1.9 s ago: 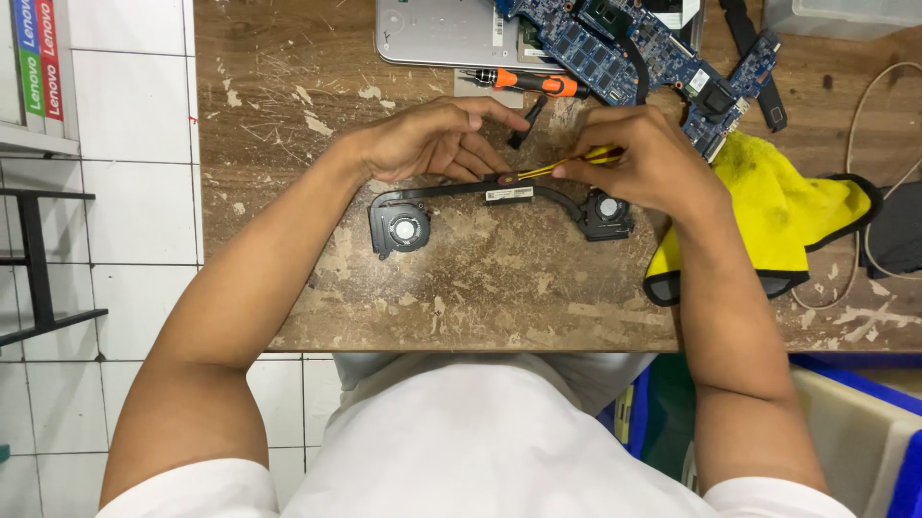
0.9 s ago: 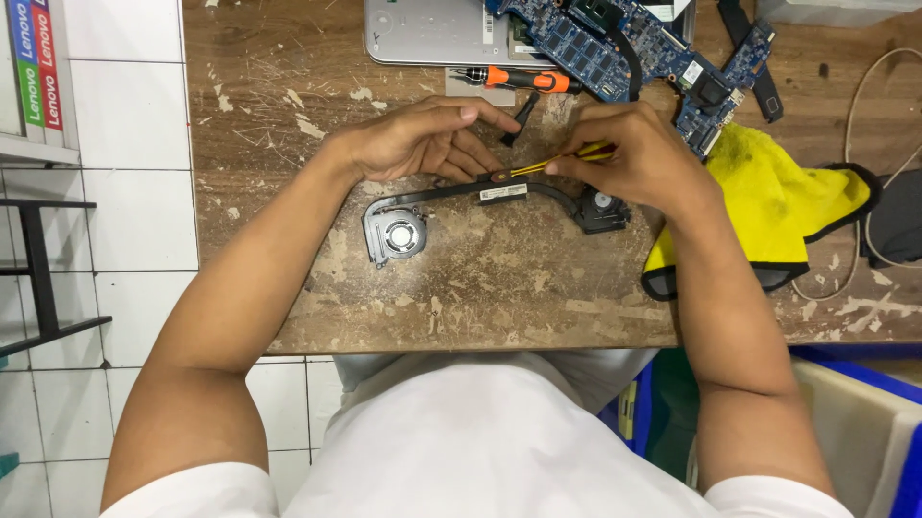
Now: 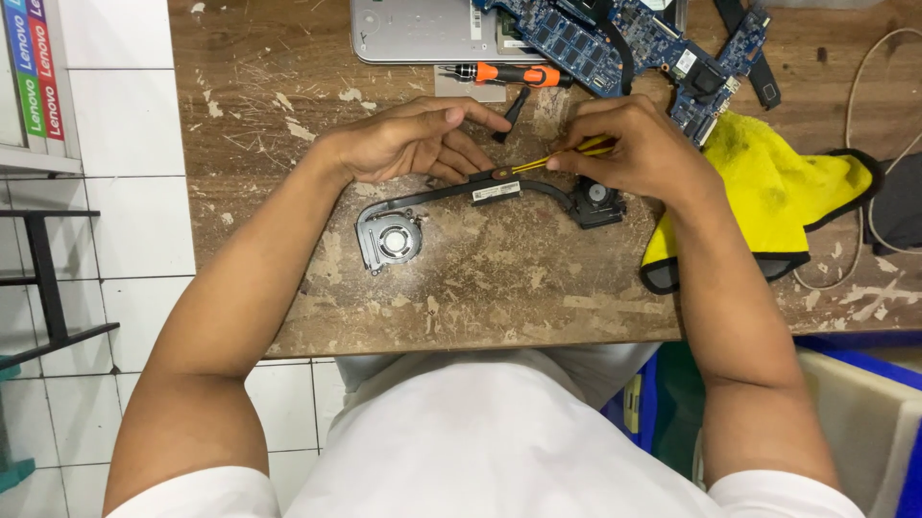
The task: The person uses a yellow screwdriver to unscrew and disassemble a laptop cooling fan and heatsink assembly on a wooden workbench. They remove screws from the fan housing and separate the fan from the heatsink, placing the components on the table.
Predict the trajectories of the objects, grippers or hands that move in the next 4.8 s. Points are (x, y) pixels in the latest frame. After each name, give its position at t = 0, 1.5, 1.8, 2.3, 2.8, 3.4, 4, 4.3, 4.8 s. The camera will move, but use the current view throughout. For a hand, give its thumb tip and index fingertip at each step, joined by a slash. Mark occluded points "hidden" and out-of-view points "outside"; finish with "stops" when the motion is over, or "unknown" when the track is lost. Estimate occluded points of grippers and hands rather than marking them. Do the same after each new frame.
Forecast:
thin yellow and black brush-tipped tool: (556, 158) (535, 165) (557, 156) (556, 155) (556, 153) (583, 144) (548, 158) (521, 164) (518, 161)
right hand: (549, 168)/(561, 160) (530, 170)/(545, 161) (552, 164)/(571, 157) (547, 167)/(565, 158) (550, 163)/(566, 155) (576, 145)/(593, 142) (541, 169)/(552, 158) (516, 172)/(528, 162) (512, 166)/(528, 157)

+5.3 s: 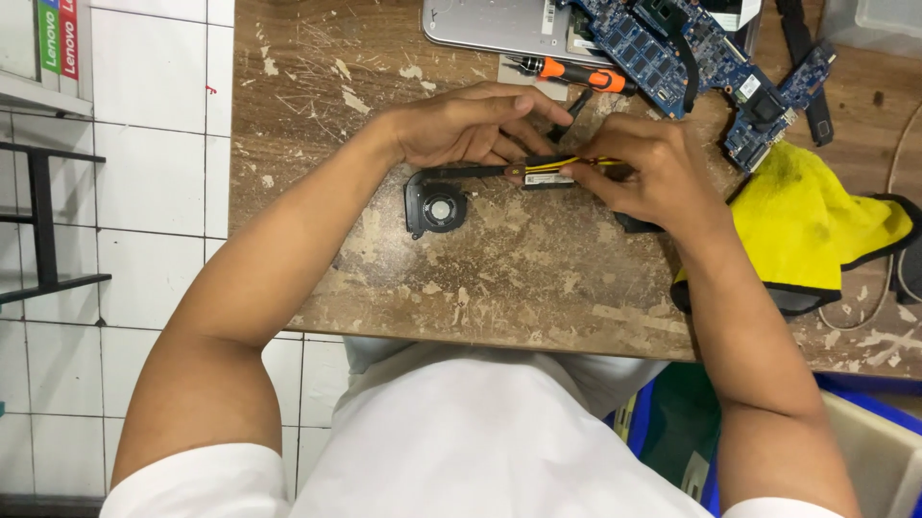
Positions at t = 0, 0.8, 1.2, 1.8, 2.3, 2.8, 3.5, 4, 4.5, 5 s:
black dual-fan heatsink assembly: (545, 174) (552, 175) (550, 175) (555, 173) (536, 176) (530, 148) (521, 137) (497, 125) (477, 122) (478, 115)
thin yellow and black brush-tipped tool: (571, 163) (585, 163) (564, 164) (623, 142) (631, 133) (645, 123) (637, 141) (605, 164) (534, 225) (585, 173)
left hand: (530, 107)/(568, 125) (539, 111)/(579, 127) (540, 111)/(579, 125) (540, 163)/(575, 131) (519, 182)/(569, 132) (513, 154)/(554, 116) (518, 130)/(555, 108) (513, 93)/(509, 91) (481, 71)/(458, 65) (505, 92)/(502, 55)
right hand: (566, 166)/(580, 162) (579, 168)/(594, 160) (559, 169)/(572, 162) (612, 145)/(628, 136) (618, 138)/(637, 128) (644, 122)/(656, 109) (614, 150)/(640, 127) (592, 174)/(611, 153) (519, 228)/(512, 198) (585, 183)/(571, 172)

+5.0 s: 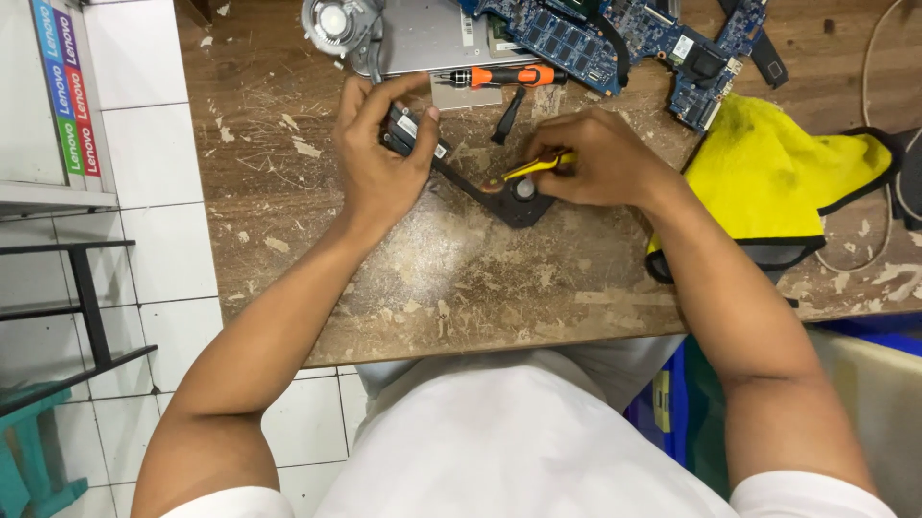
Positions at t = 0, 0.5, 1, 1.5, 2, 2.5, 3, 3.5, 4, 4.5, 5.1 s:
black dual-fan heatsink assembly: (415, 137) (432, 175) (432, 183) (434, 186) (436, 188) (431, 191) (427, 194) stops
thin yellow and black brush-tipped tool: (534, 167) (546, 138) (535, 136) (534, 134) (542, 138) (547, 153) (523, 174) (512, 182) (514, 186) (551, 179) (600, 155)
left hand: (436, 110)/(421, 78) (438, 141)/(407, 173) (439, 152)/(402, 191) (440, 159)/(409, 171) (465, 213)/(459, 175) (462, 215)/(452, 183) (457, 218)/(451, 182) (454, 223)/(451, 187) (451, 224)/(452, 186) (449, 224)/(449, 187) (482, 224)/(453, 181)
right hand: (536, 177)/(522, 169) (545, 146)/(540, 138) (537, 140)/(540, 131) (534, 140)/(539, 129) (530, 157)/(533, 128) (539, 147)/(550, 145) (522, 170)/(536, 160) (504, 180)/(539, 174) (506, 187)/(545, 178) (544, 182)/(574, 170) (596, 156)/(628, 150)

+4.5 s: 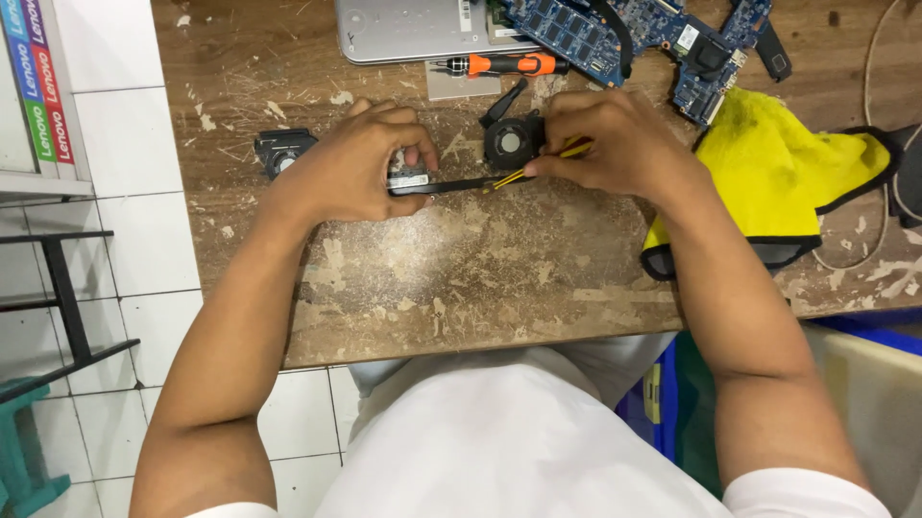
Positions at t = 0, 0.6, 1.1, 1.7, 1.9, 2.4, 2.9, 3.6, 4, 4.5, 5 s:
black dual-fan heatsink assembly: (405, 183) (403, 186) (407, 203) stops
thin yellow and black brush-tipped tool: (536, 167) (586, 143) (585, 144) (577, 139) (573, 153) (570, 139) (571, 139) (569, 176) (565, 171) (532, 177) (525, 174)
left hand: (430, 213)/(431, 174) (465, 214)/(434, 169) (470, 230)/(457, 214) (486, 215)/(486, 156) (486, 215)/(486, 155) (485, 214)/(485, 155) (484, 212)/(484, 159) (482, 213)/(484, 159) (482, 212)/(481, 159) (455, 192)/(481, 154) (447, 196)/(476, 161)
right hand: (528, 171)/(559, 158) (582, 144)/(615, 138) (583, 146)/(616, 136) (570, 142)/(608, 132) (567, 158)/(599, 150) (561, 144)/(597, 140) (564, 143)/(602, 138) (565, 182)/(595, 169) (563, 178)/(597, 165) (525, 181)/(557, 171) (517, 179)/(546, 170)

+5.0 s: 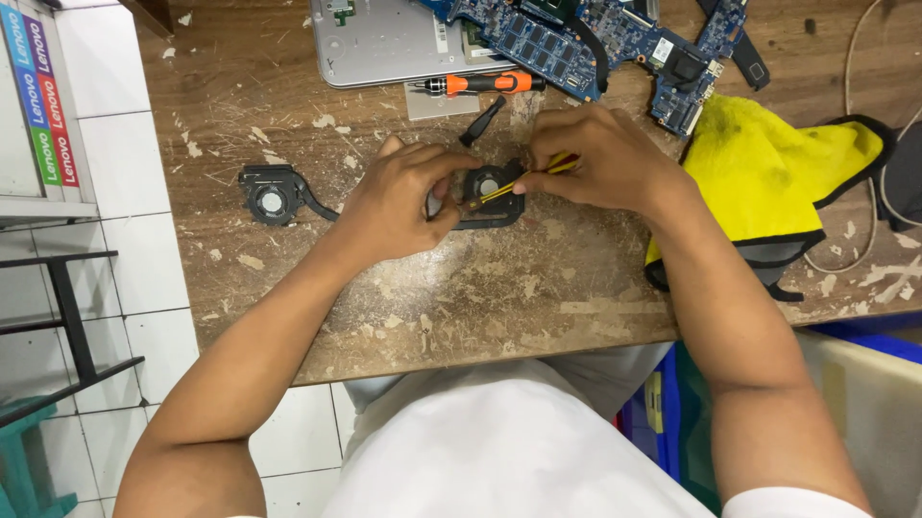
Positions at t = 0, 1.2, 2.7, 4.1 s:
black dual-fan heatsink assembly: (402, 216) (402, 215) (401, 209) (409, 197)
thin yellow and black brush-tipped tool: (523, 181) (538, 151) (555, 157) (535, 161)
left hand: (447, 205)/(475, 170) (459, 207)/(476, 155) (458, 200)/(478, 159) (455, 186)/(483, 148)
right hand: (516, 186)/(544, 177) (529, 156)/(561, 154) (548, 163)/(584, 155) (529, 165)/(566, 158)

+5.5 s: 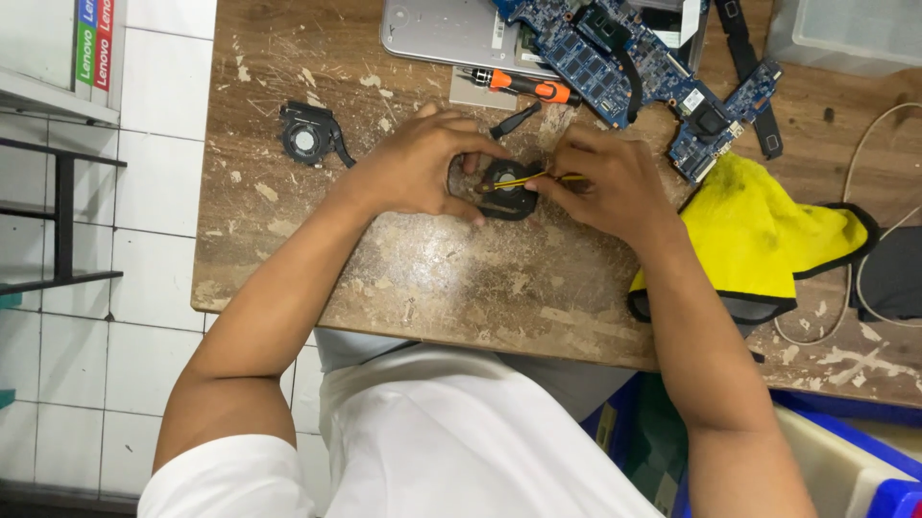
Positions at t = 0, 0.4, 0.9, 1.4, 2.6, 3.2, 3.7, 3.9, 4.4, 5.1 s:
thin yellow and black brush-tipped tool: (540, 178) (546, 169) (554, 167) (571, 171) (596, 160) (595, 158) (594, 158) (579, 156) (591, 176) (596, 166)
right hand: (532, 176)/(561, 181) (540, 168)/(569, 174) (545, 164)/(573, 171) (564, 170)/(595, 173) (591, 161)/(620, 166) (590, 164)/(615, 164) (589, 159)/(618, 160) (572, 155)/(604, 158) (586, 179)/(610, 177) (589, 170)/(613, 170)

